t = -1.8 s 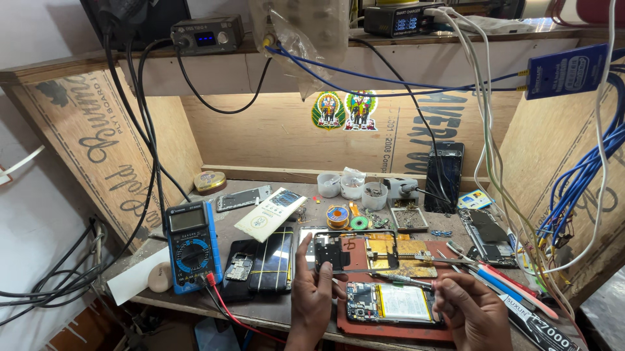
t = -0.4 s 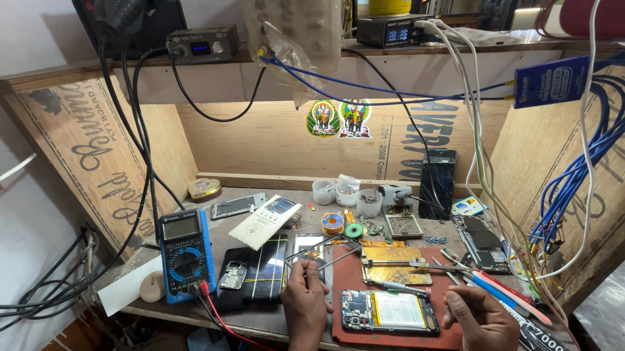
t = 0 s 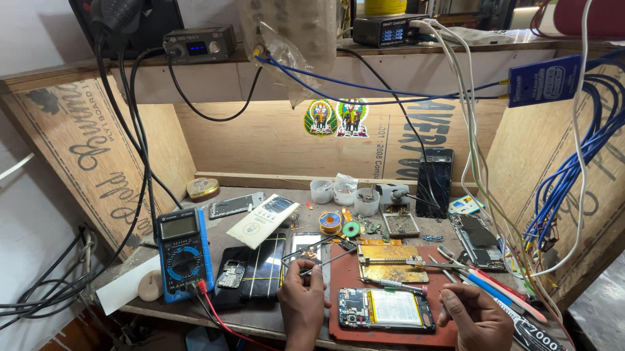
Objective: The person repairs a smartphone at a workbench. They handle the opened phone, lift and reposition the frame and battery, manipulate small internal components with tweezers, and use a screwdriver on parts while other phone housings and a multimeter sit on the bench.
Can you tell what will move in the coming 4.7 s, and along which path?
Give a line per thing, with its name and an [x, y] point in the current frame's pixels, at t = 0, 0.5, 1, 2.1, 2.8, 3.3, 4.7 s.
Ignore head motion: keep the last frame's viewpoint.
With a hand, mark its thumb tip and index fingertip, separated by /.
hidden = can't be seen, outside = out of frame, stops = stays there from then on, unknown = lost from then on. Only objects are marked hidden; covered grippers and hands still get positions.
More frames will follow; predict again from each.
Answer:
black phone mid-frame: [319, 253] [319, 247] [316, 236] [326, 240] [361, 238] [360, 245] [350, 249]
left hand: [318, 265]/[316, 269] [307, 260]/[311, 264] [291, 253]/[298, 251] [363, 280]/[338, 250] [358, 258]/[361, 253] [346, 254]/[348, 240] [298, 270]/[290, 259]

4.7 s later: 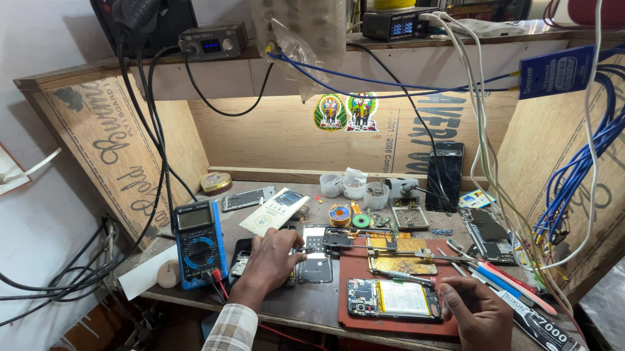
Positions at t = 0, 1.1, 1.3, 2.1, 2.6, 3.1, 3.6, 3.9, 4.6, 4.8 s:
black phone mid-frame: [358, 241] [358, 241] [358, 241] [358, 241] [358, 241] [358, 241] [353, 239] [351, 239] [340, 227] [326, 235]
left hand: [307, 258]/[300, 248] [310, 268]/[322, 258] [305, 267]/[316, 259] [305, 245]/[299, 236] [300, 258]/[295, 244] [286, 255]/[282, 244] [282, 258]/[279, 247] [280, 261]/[280, 250] [271, 257]/[259, 241] [271, 258]/[258, 241]
right hand: [445, 288]/[444, 282] [443, 288]/[442, 283] [443, 289]/[442, 283] [444, 288]/[443, 283] [448, 288]/[445, 283] [433, 273]/[432, 267] [348, 258]/[348, 256] [353, 250]/[348, 246] [354, 230]/[353, 229] [343, 237]/[343, 234]

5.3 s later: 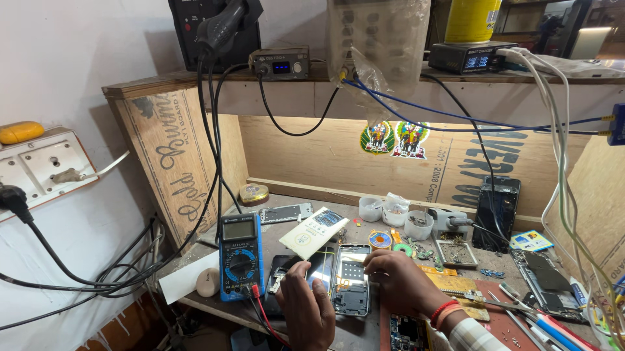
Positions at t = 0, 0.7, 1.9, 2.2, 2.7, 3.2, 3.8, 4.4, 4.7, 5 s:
bunch of hand tools with glue tube: [557, 332] [557, 332] [557, 332] [557, 332] [566, 346] [565, 343] [552, 338] [566, 330] [576, 328] [586, 327]
left hand: [318, 280]/[307, 262] [324, 279]/[315, 267] [330, 274]/[324, 271] [328, 275]/[323, 274] [324, 272]/[321, 277] stops
right hand: [372, 278]/[368, 274] [493, 315]/[489, 296] outside outside outside outside/[578, 340] outside/[555, 336] outside/[564, 333] [575, 347]/[579, 323] [582, 344]/[586, 326]

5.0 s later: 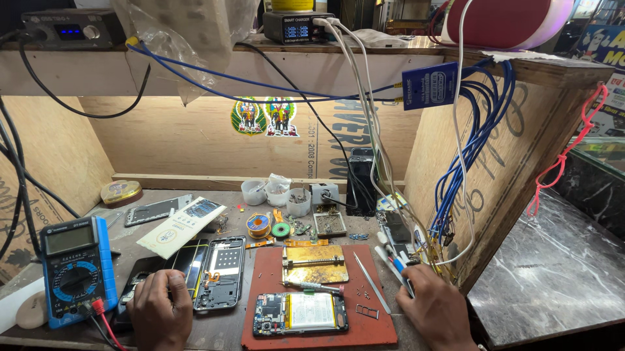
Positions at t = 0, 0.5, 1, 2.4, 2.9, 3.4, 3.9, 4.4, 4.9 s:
silver precision screwdriver: [313, 286] [313, 286] [313, 286] [313, 286] [313, 286] [313, 286] [314, 281] [314, 269] [306, 274]
bunch of hand tools with glue tube: [401, 272] [404, 271] [396, 277] [400, 290] stops
left hand: [175, 273]/[178, 279] [175, 273]/[178, 279] [175, 273]/[178, 280] [169, 274]/[172, 283] [169, 274]/[172, 285] [175, 276]/[160, 274] [170, 275]/[155, 270] stops
right hand: [402, 286]/[407, 271] [404, 284]/[409, 274] [400, 297]/[401, 275] [358, 258]/[358, 249] [389, 310]/[388, 295] [335, 308]/[336, 293] [332, 286]/[327, 275] [328, 271]/[329, 261] [295, 343]/[293, 299]

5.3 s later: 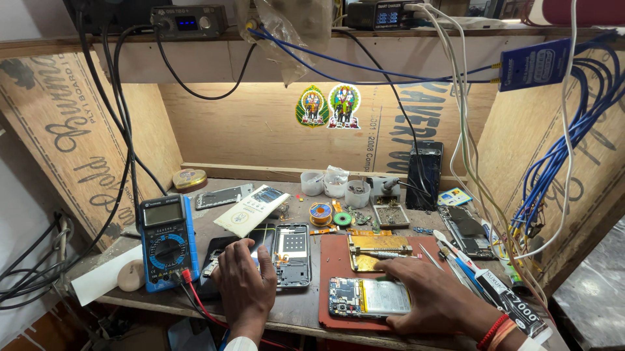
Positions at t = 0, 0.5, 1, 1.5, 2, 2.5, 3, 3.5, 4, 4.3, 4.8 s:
opened phone with exposed battery: [375, 298] [379, 299] [392, 270] [383, 265] [377, 292] [379, 293] [361, 307] [366, 304] [372, 298] stops
right hand: [390, 322]/[375, 264] [400, 312]/[385, 283] [416, 263]/[391, 276] [399, 295]/[403, 243] [395, 308]/[402, 269] [395, 319]/[399, 265] [377, 332]/[370, 275] [386, 323]/[381, 267] [388, 321]/[383, 265] [390, 318]/[386, 267] [391, 318]/[388, 270]

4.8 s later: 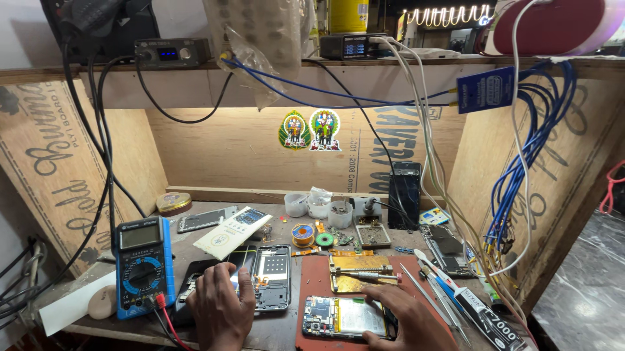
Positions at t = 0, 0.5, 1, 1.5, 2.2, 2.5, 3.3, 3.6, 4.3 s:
left hand: [243, 269]/[230, 269] [244, 269]/[231, 269] [245, 270]/[231, 271] [246, 271]/[232, 271] [253, 276]/[238, 276] [251, 274]/[236, 276] [256, 273]/[241, 277] stops
right hand: [367, 339]/[363, 287] [363, 334]/[365, 291] [366, 332]/[367, 293] [369, 335]/[371, 299] [370, 332]/[373, 304] [375, 323]/[374, 302] [394, 306]/[385, 299] stops

